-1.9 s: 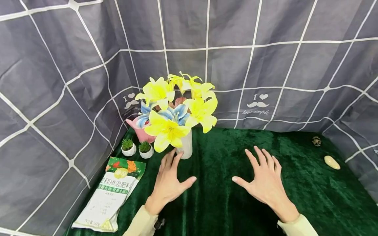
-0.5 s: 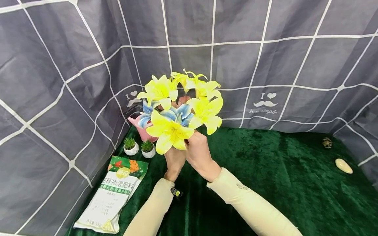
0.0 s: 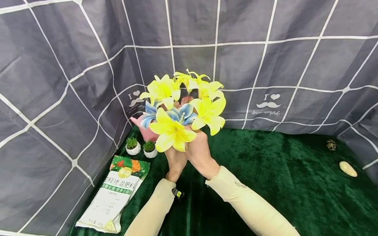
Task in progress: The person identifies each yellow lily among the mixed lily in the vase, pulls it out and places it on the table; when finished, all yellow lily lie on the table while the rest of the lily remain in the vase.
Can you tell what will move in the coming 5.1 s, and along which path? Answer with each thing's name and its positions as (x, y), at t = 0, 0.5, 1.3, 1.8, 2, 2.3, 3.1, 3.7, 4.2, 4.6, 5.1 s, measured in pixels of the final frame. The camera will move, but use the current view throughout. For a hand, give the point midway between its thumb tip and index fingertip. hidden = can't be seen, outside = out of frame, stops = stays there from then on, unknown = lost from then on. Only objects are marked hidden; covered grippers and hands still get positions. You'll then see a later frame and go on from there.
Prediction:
yellow lily: (173, 132) (178, 131) (195, 149) (231, 156) (249, 159) (290, 149) (335, 128) (317, 138) (312, 145) (311, 145) (318, 146)
right hand: (180, 133) (185, 133) (198, 147) unknown

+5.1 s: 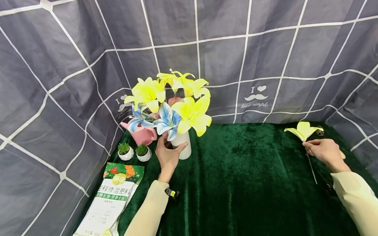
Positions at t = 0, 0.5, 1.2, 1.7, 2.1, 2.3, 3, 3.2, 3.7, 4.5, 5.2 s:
yellow lily: (193, 115) (193, 115) (193, 115) (190, 116) (186, 117) (185, 118) (185, 120) (187, 119) (193, 115) (212, 106) (262, 104)
right hand: (306, 144) (296, 131) (203, 127) (192, 125) (188, 123) (187, 124) (186, 125) (188, 127) (190, 122) (202, 116) (239, 110)

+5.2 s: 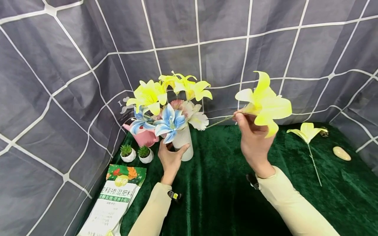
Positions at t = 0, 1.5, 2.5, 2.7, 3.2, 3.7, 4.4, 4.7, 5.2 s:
yellow lily: (263, 105) (298, 131) (277, 136) (276, 136) (275, 137) (272, 136) (269, 133) stops
right hand: (241, 112) (300, 140) (284, 147) (284, 147) (283, 148) (281, 149) (282, 134) (251, 128) (200, 105)

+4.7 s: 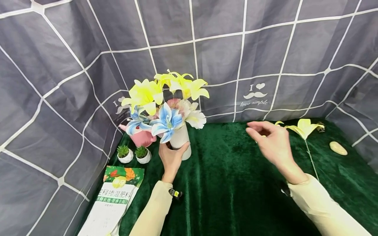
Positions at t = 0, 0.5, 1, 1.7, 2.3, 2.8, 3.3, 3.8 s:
yellow lily: (195, 89) (195, 89) (192, 87) (193, 79) (198, 79) (211, 68) (235, 57) hidden
right hand: (249, 126) (197, 104) (181, 102) (183, 96) (186, 95) (196, 85) (215, 74) unknown

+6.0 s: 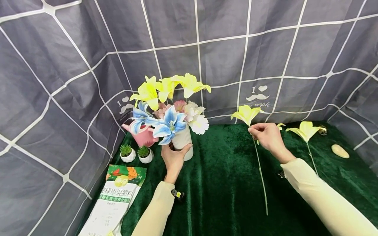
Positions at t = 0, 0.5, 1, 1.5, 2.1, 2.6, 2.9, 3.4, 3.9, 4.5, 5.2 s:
yellow lily: (247, 115) (246, 125) stops
yellow lily: (192, 85) (192, 85) (192, 85) (192, 85) (192, 85) (192, 85) (192, 85) (192, 84) (201, 78) (221, 67) (246, 63)
right hand: (251, 130) (251, 139) (254, 139) (255, 137) (236, 121) (200, 103) (191, 100) (187, 100) (194, 94) (208, 83) (227, 79)

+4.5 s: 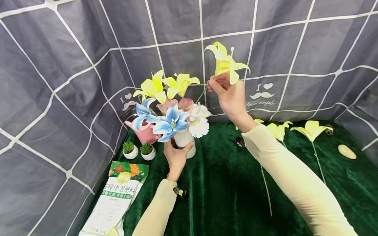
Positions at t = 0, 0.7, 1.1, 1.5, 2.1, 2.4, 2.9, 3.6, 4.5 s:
yellow lily: (225, 64) (252, 60) (253, 63) (279, 61) (330, 60) (284, 75) (242, 111) (230, 128) (227, 128)
right hand: (211, 80) (231, 76) (232, 79) (252, 76) (291, 78) (269, 97) (239, 126) (231, 141) (229, 142)

